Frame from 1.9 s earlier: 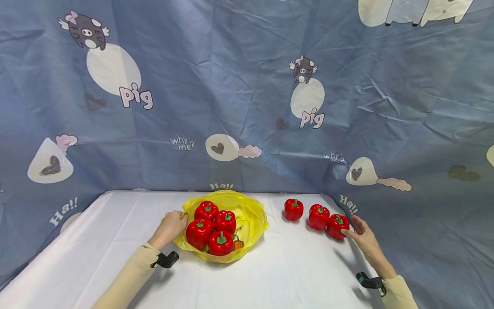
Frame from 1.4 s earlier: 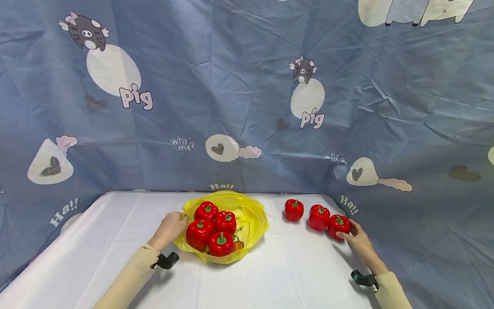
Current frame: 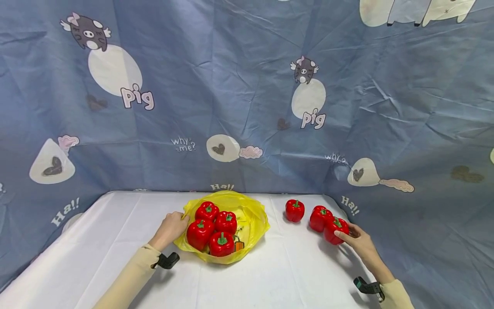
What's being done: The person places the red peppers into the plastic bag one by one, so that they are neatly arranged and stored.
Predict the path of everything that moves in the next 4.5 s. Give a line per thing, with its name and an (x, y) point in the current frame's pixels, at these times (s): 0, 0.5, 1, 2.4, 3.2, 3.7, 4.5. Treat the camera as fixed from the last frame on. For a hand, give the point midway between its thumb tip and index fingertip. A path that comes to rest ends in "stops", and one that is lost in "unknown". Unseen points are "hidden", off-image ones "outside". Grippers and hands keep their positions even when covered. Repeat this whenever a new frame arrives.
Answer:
red bell pepper: (337, 231) (310, 225) (269, 210) (232, 206) stops
right hand: (335, 227) (310, 221) (268, 207) (230, 204) (237, 199) (254, 202) (318, 220)

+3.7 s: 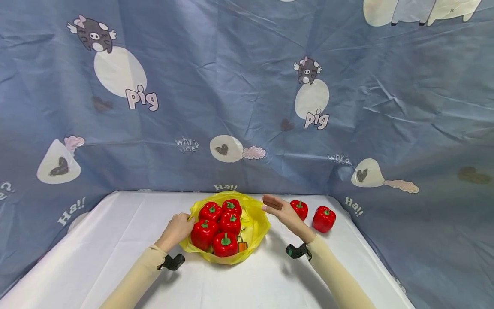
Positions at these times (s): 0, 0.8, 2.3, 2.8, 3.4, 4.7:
red bell pepper: (323, 219) (323, 219) (325, 220) (329, 216) (302, 211) (248, 198)
right hand: (258, 202) (321, 221) (325, 220) (329, 216) (301, 211) (247, 198)

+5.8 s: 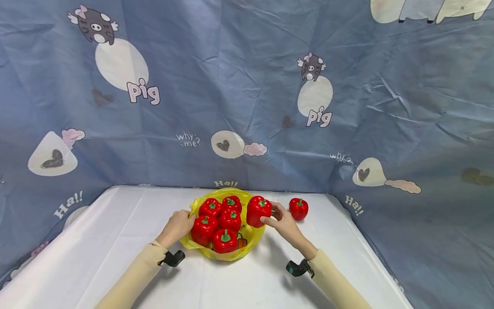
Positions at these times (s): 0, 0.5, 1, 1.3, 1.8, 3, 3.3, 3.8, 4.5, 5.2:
red bell pepper: (259, 211) (250, 246) (255, 240) (260, 223) (256, 215) (251, 209) stops
right hand: (257, 211) (249, 242) (255, 234) (259, 222) (255, 213) (258, 208) (267, 208) (289, 213) (304, 210) (299, 210)

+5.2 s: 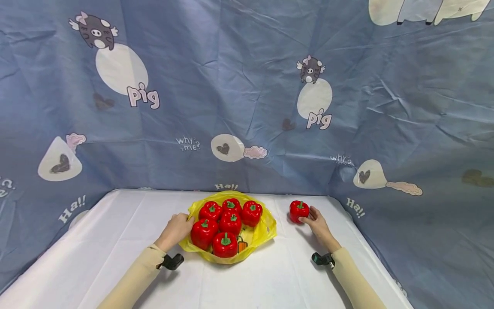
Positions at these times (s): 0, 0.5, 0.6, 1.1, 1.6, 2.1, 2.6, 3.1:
red bell pepper: (299, 212) (299, 212) (300, 213) (296, 214) (281, 207) (261, 220) (253, 230) (252, 234)
right hand: (300, 212) (299, 212) (299, 212) (296, 212) (280, 207) (259, 218) (252, 229) (252, 232)

